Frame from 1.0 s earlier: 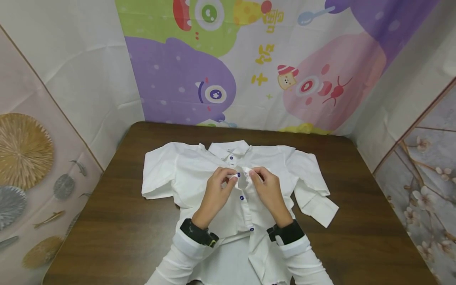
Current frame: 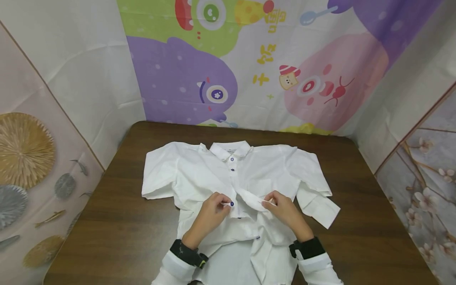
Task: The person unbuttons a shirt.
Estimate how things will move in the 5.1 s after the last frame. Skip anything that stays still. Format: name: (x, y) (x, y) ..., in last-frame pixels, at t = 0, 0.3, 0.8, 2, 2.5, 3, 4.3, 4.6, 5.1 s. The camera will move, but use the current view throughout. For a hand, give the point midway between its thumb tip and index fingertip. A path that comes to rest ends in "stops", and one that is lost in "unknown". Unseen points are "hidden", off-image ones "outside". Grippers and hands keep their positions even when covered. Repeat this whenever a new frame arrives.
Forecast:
left hand: (228, 203) (227, 211) (227, 212) (239, 170) (241, 168) (238, 171) (232, 184) (228, 194) (223, 204)
right hand: (260, 199) (257, 196) (231, 194) (241, 169) (244, 167) (245, 169) (251, 179) (252, 192) (251, 208)

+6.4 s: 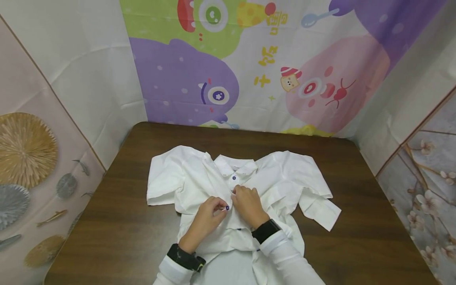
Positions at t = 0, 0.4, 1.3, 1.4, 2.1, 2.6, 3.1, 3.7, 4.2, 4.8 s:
left hand: (224, 207) (225, 203) (237, 175) (236, 177) (236, 179) (236, 181) (231, 182) (227, 191) stops
right hand: (232, 192) (234, 188) (239, 179) (240, 179) (242, 178) (242, 179) (248, 180) (248, 187) (238, 185) (242, 180)

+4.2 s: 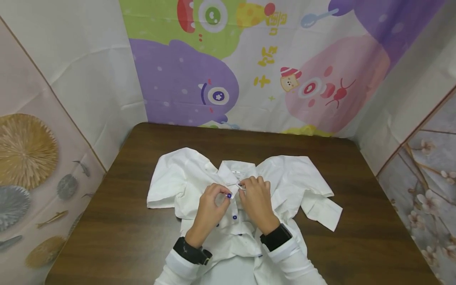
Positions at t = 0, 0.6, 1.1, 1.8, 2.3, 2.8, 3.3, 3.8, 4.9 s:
left hand: (227, 193) (225, 193) (237, 177) (239, 178) (237, 181) (237, 181) (238, 180) (240, 180) (220, 202)
right hand: (238, 185) (242, 180) (243, 177) (243, 176) (242, 179) (243, 180) (243, 180) (246, 179) (245, 197)

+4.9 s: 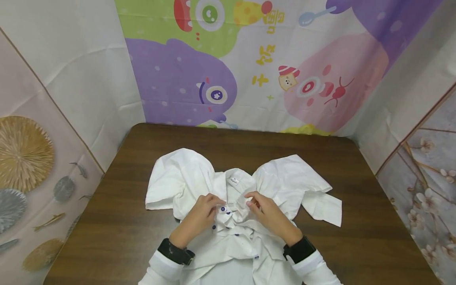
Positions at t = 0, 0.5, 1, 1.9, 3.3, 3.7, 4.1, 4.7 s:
white shirt with blue buttons: (239, 219) (239, 219) (239, 218) (238, 208) (240, 197) stops
left hand: (219, 202) (220, 188) (215, 183) (215, 152) (205, 153) (187, 181) (185, 195) (177, 194)
right hand: (243, 197) (247, 184) (251, 187) (262, 150) (270, 141) (287, 183) (284, 204) (296, 205)

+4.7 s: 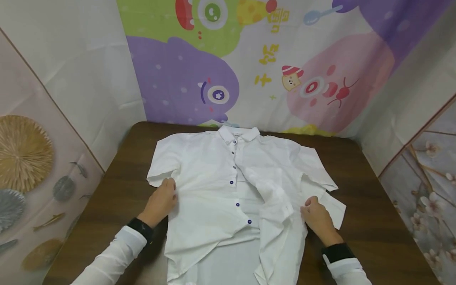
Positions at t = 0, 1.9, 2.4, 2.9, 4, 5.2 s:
left hand: (177, 192) (185, 248) unknown
right hand: (297, 206) (264, 225) (270, 214) unknown

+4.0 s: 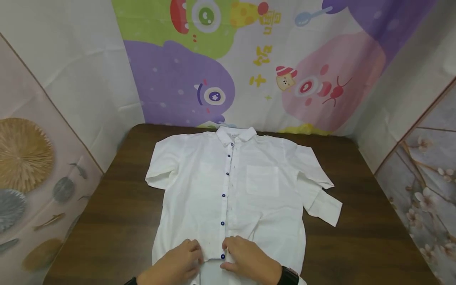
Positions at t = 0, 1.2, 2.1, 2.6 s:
left hand: (201, 261) (191, 258) (184, 268) (201, 231)
right hand: (221, 252) (220, 241) (224, 241) (243, 222)

